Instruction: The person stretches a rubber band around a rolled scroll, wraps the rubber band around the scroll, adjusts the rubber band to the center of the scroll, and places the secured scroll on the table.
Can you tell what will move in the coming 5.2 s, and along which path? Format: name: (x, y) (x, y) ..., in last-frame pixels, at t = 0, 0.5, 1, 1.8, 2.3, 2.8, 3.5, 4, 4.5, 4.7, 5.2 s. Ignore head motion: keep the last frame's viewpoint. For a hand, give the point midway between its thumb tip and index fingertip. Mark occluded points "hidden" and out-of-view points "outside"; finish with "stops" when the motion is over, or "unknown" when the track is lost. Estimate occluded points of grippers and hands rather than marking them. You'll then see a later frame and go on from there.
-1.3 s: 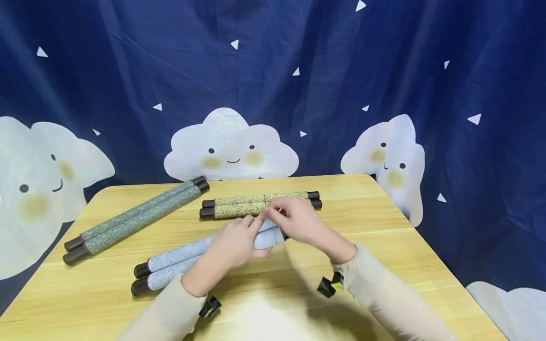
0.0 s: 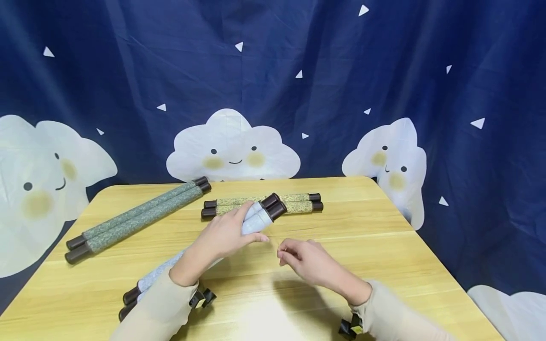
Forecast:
light blue rolled scroll: (207, 254) (205, 257) (210, 261) (204, 255) (203, 254) (202, 247) (208, 237) (214, 241) (218, 241) (221, 243) (214, 239)
thin rubber band: (272, 242) (266, 245) (274, 234) (267, 213) (267, 217) (271, 225) (275, 232) (275, 243) (273, 241) (270, 240) (258, 224)
left hand: (258, 217) (257, 218) (264, 232) (258, 216) (262, 224) (264, 230) (266, 234) (272, 243) (272, 240) (272, 240) (262, 223)
right hand: (275, 260) (265, 270) (251, 273) (274, 215) (274, 225) (279, 230) (282, 235) (282, 233) (280, 230) (280, 232) (287, 220)

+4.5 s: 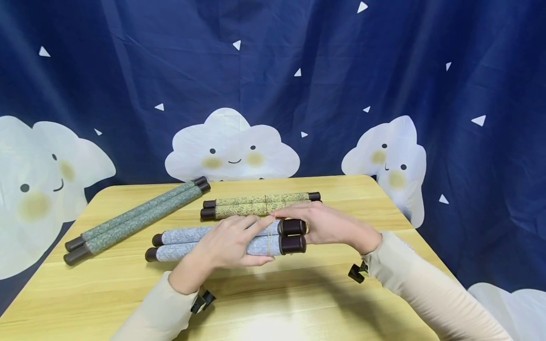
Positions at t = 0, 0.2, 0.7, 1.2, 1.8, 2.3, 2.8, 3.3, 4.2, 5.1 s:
light blue rolled scroll: (218, 242) (221, 243) (213, 239) (212, 243) (211, 246) (213, 249) (215, 253) stops
thin rubber band: (273, 241) (270, 239) (258, 224) (263, 223) (265, 227) (268, 231) (271, 236) (273, 238) stops
left hand: (272, 240) (272, 239) (261, 223) (265, 225) (266, 227) (268, 230) (272, 237) (279, 235) (276, 241) (273, 243)
right hand: (280, 230) (280, 232) (286, 219) (292, 205) (289, 200) (283, 207) (278, 216) (279, 218) (280, 224) (282, 224)

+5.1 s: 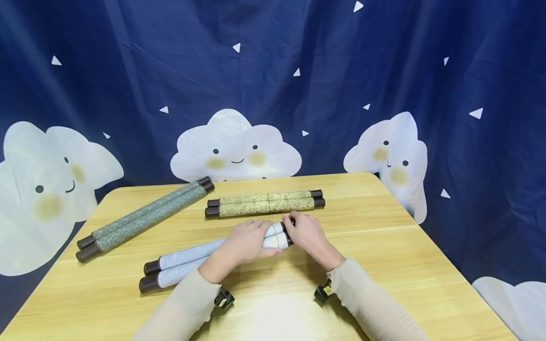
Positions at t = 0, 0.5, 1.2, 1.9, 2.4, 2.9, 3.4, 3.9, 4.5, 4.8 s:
light blue rolled scroll: (220, 253) (218, 252) (221, 250) (222, 248) (220, 247) (222, 246) (226, 244) (225, 244) (234, 239) (229, 241)
right hand: (284, 221) (283, 221) (285, 219) (286, 218) (280, 218) (283, 218) (287, 216) stops

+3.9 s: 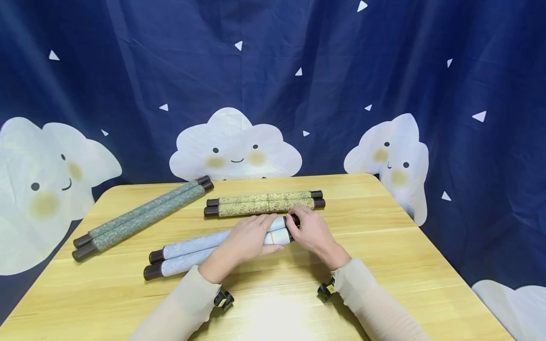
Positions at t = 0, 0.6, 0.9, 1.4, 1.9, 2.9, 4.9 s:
light blue rolled scroll: (224, 244) (233, 239) (228, 242) (229, 242) (233, 240) (230, 242) (237, 239)
right hand: (286, 217) (292, 212) (289, 215) (289, 214) (293, 212) (290, 214) (297, 209)

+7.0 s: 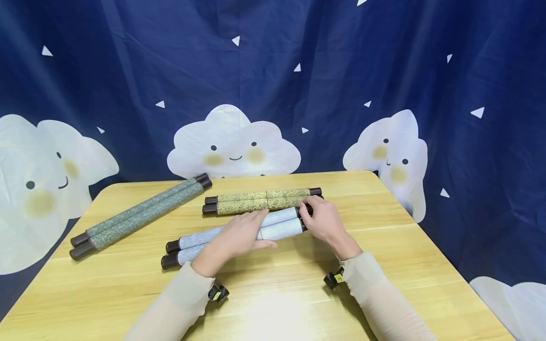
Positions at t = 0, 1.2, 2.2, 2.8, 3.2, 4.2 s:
left hand: (271, 227) (267, 226) (261, 227) stops

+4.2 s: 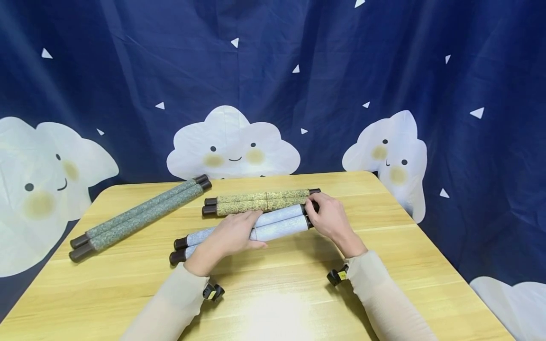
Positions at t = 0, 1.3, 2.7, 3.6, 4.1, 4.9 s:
light blue rolled scroll: (244, 232) (249, 231) (250, 231) (253, 227) (258, 220) (264, 219)
thin rubber band: (255, 233) (255, 230) (254, 230) (259, 227) (263, 220) (271, 219)
left hand: (261, 229) (255, 233) (247, 235) (250, 231) (255, 224) (262, 222)
right hand: (306, 202) (310, 200) (310, 200) (304, 206) (305, 214) (310, 215)

